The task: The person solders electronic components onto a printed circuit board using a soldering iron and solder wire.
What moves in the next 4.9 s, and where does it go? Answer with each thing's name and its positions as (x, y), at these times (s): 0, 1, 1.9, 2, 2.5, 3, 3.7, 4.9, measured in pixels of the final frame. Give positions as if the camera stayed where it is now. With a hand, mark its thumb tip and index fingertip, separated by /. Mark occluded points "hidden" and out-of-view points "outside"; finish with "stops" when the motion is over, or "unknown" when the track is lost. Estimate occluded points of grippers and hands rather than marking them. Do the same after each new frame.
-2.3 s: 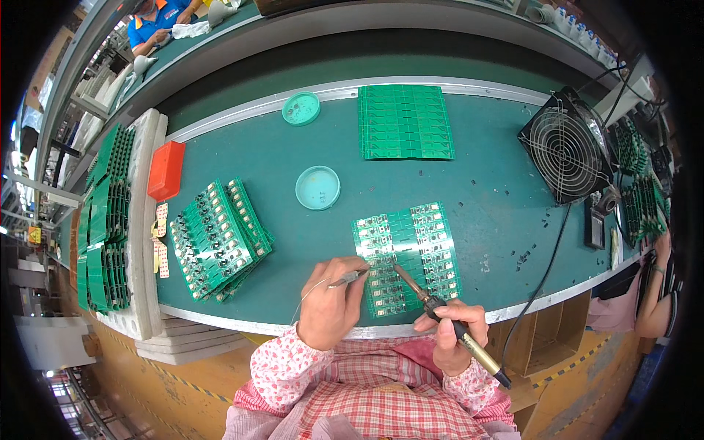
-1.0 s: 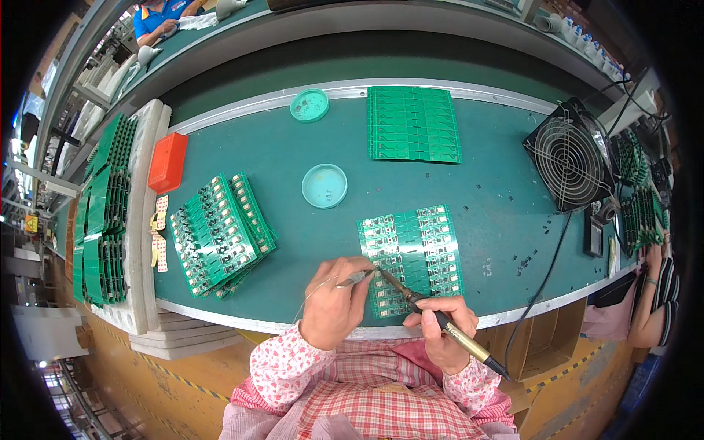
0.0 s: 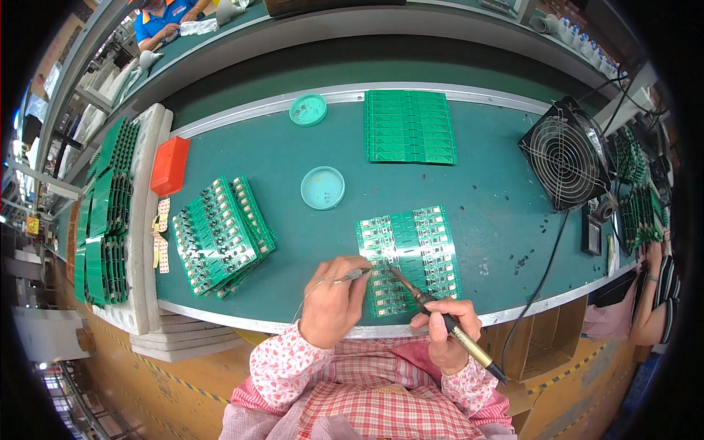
soldering iron: (442, 319) (423, 323) (466, 306) (466, 306) (467, 306) (469, 312) (467, 321) (454, 325)
metal tweezers: hidden (352, 338) (307, 264) (309, 263) (309, 266) (320, 276) (344, 285) (349, 285)
thin solder wire: hidden (320, 326) (313, 259) (314, 260) (315, 261) (327, 273) (331, 284) (331, 286)
right hand: (427, 314)/(430, 305) (393, 336)/(397, 331) (446, 301)/(453, 295) (446, 301)/(452, 295) (446, 303)/(455, 296) (450, 307)/(457, 299) (452, 314)/(455, 304) (443, 327)/(446, 317)

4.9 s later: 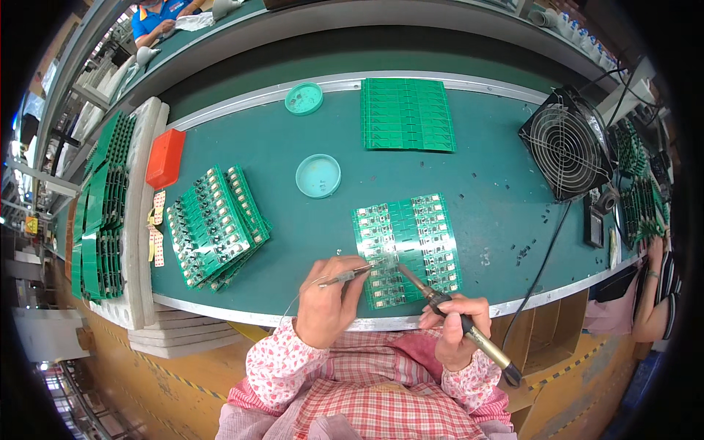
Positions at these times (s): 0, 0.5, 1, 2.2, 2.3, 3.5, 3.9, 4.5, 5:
soldering iron: (454, 317) (439, 314) (432, 321) (453, 314) (453, 314) (454, 319) (453, 319) (465, 326) (463, 328)
metal tweezers: (345, 276) (346, 278) hidden (305, 271) (306, 270) (341, 283) (348, 286) stops
thin solder wire: (327, 277) (327, 278) hidden (310, 266) (310, 266) (329, 283) stops
right hand: (443, 319)/(446, 309) (415, 309)/(419, 303) (411, 316)/(414, 309) (440, 309)/(439, 303) (439, 309)/(439, 303) (438, 312)/(439, 303) (437, 312)/(439, 304) (454, 322)/(453, 313) (455, 329)/(454, 319)

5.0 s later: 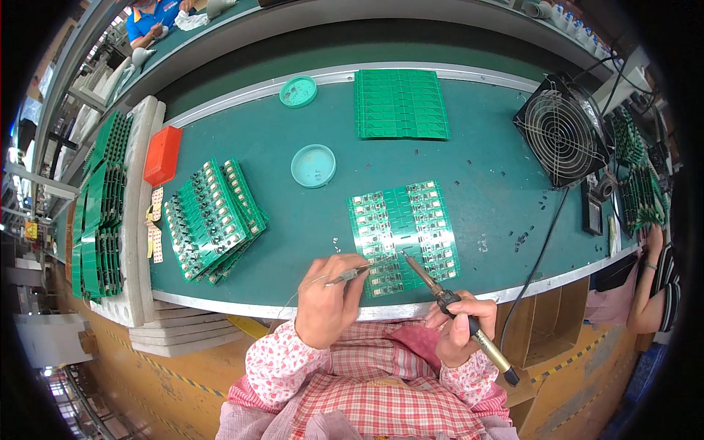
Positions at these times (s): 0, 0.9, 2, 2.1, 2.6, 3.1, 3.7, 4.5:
soldering iron: (462, 316) (431, 320) (427, 270) (424, 265) (435, 268) (434, 271) (434, 273) (449, 301)
metal tweezers: (348, 275) (351, 276) (299, 260) (297, 260) (308, 255) (310, 256) (309, 255) (332, 272)
thin solder wire: (330, 275) (326, 276) (306, 255) (303, 254) (305, 253) (305, 254) (306, 253) (319, 272)
green circuit board panel with components: (404, 239) (404, 239) (399, 232) (396, 228) stops
left hand: (359, 274)/(362, 264) (361, 275)/(365, 264) (319, 261)/(318, 252) (314, 261)/(313, 252) (323, 257)/(322, 246) (326, 258)/(324, 247) (325, 257)/(324, 248) (348, 271)/(349, 261)
right hand: (454, 317)/(454, 306) (411, 316)/(413, 307) (409, 281)/(416, 253) (404, 277)/(411, 247) (410, 276)/(422, 251) (411, 279)/(422, 254) (414, 278)/(424, 255) (434, 293)/(436, 283)

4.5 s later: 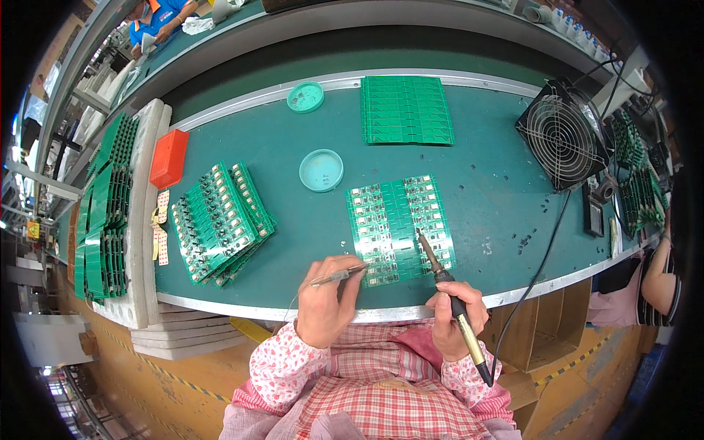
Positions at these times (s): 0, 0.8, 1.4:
right hand: (439, 294)/(442, 285) (440, 322)/(447, 309) (440, 313)/(446, 304)

